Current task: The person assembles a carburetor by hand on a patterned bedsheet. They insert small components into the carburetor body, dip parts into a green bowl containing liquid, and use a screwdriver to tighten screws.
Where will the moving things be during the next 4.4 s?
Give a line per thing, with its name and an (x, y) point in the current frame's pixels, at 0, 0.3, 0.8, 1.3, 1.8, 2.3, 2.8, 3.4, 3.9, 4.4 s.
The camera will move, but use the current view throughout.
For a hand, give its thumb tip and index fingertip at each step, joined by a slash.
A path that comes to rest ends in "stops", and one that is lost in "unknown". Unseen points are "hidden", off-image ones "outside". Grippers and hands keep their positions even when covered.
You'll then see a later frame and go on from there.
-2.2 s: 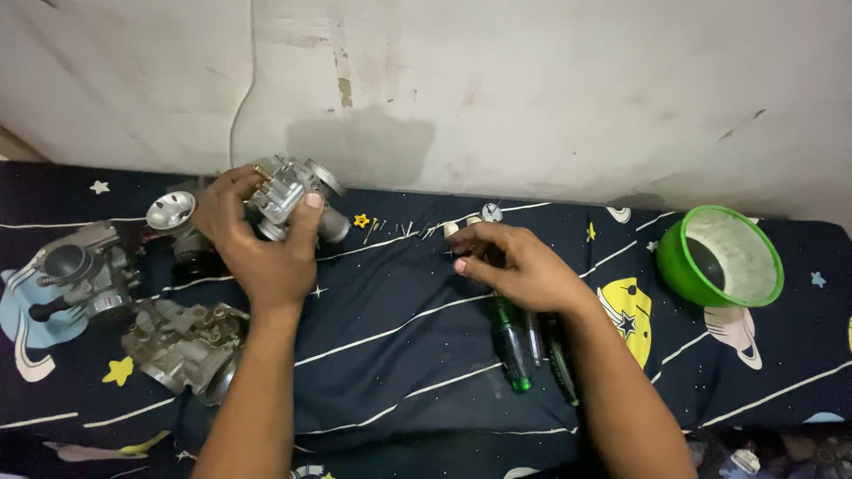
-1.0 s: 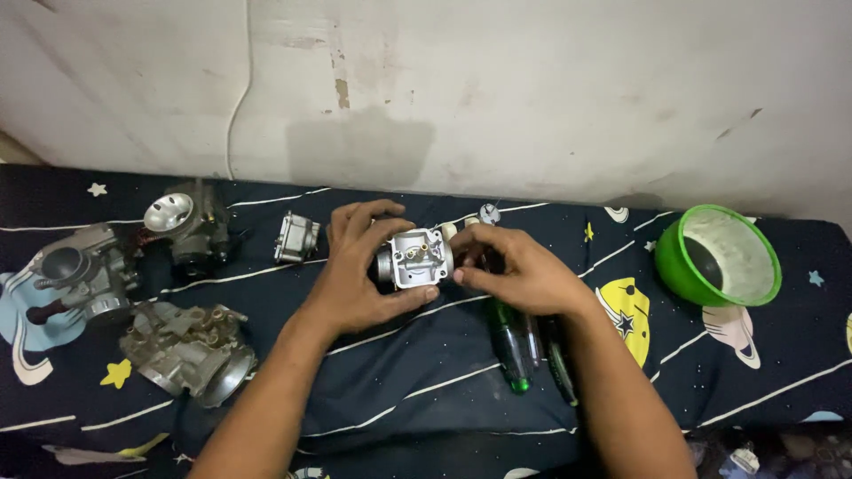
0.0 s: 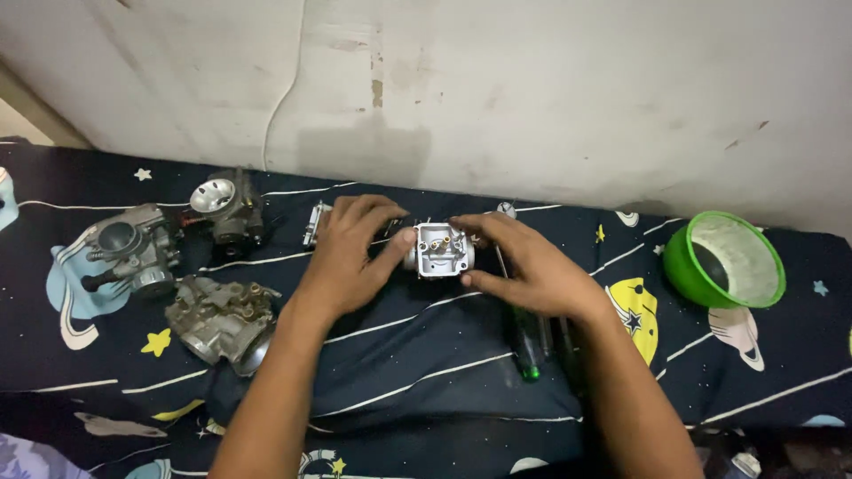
left hand: (412, 238)/(408, 220) (382, 250)/(389, 226) (321, 262)/(329, 225) (319, 237)/(333, 215) (306, 236)/(313, 191) (311, 236)/(308, 197) (319, 243)/(327, 215) (332, 257)/(337, 215) (370, 272)/(371, 249) (450, 355)/(444, 314)
right hand: (462, 281)/(451, 220) (457, 281)/(448, 222) (351, 319)/(345, 289) (355, 282)/(352, 258) (344, 267)/(328, 242) (339, 248)/(336, 238) (350, 260)/(344, 251) (359, 313)/(357, 303) (415, 336)/(419, 328) (477, 331)/(469, 323)

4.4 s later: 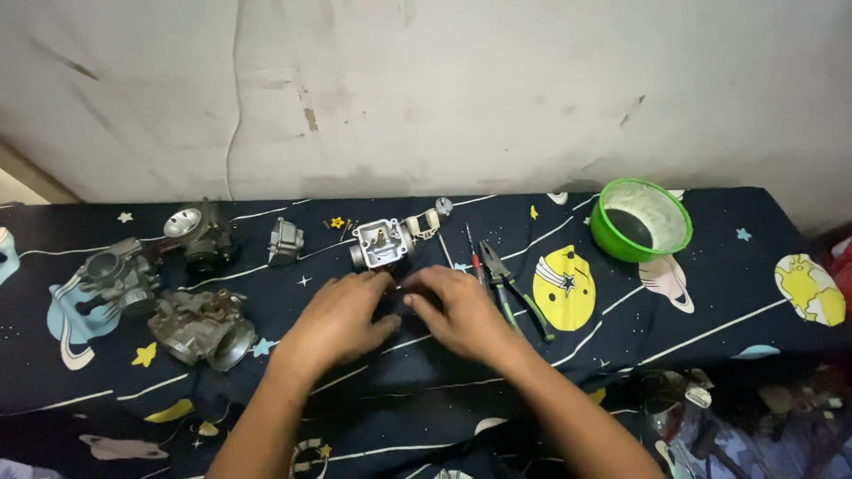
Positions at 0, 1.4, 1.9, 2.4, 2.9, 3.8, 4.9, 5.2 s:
small brass carburetor jet: (398, 286) hidden hidden hidden (651, 198) (655, 225) (634, 214) (584, 217)
left hand: (392, 322)/(387, 292) (576, 257)/(577, 219) (578, 251)/(580, 215) (568, 254)/(569, 215) (536, 260)/(540, 220) (546, 272)/(548, 229) (567, 275)/(570, 234) (542, 270)/(543, 226)
right hand: (409, 297)/(402, 292) (614, 217)/(614, 207) (611, 230)/(605, 223) (620, 220)/(619, 220) (635, 195)/(635, 187) (636, 220)/(636, 213) (638, 216)/(640, 210) (565, 235)/(561, 220)

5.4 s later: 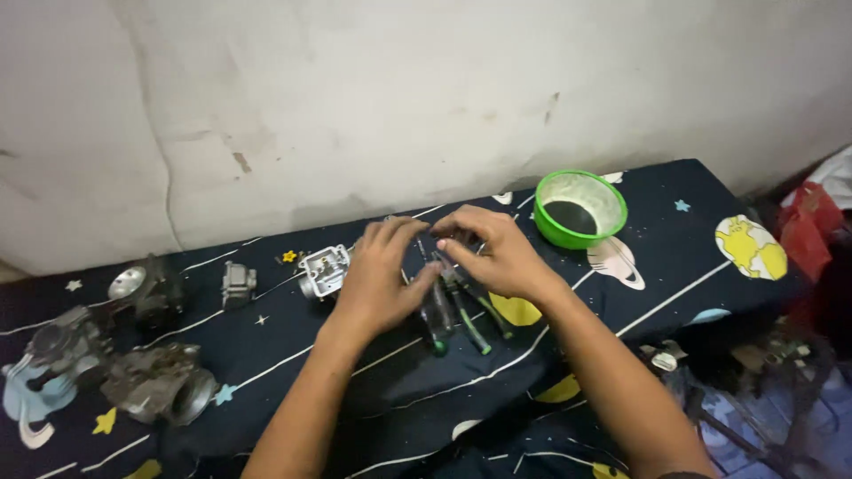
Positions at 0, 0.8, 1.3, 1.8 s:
small brass carburetor jet: (480, 220) (312, 257) (310, 257) hidden
left hand: (434, 269)/(428, 227) (341, 293)/(311, 239) (354, 298)/(322, 241) (357, 291)/(324, 237)
right hand: (440, 244)/(433, 237) (314, 257)/(309, 253) stops

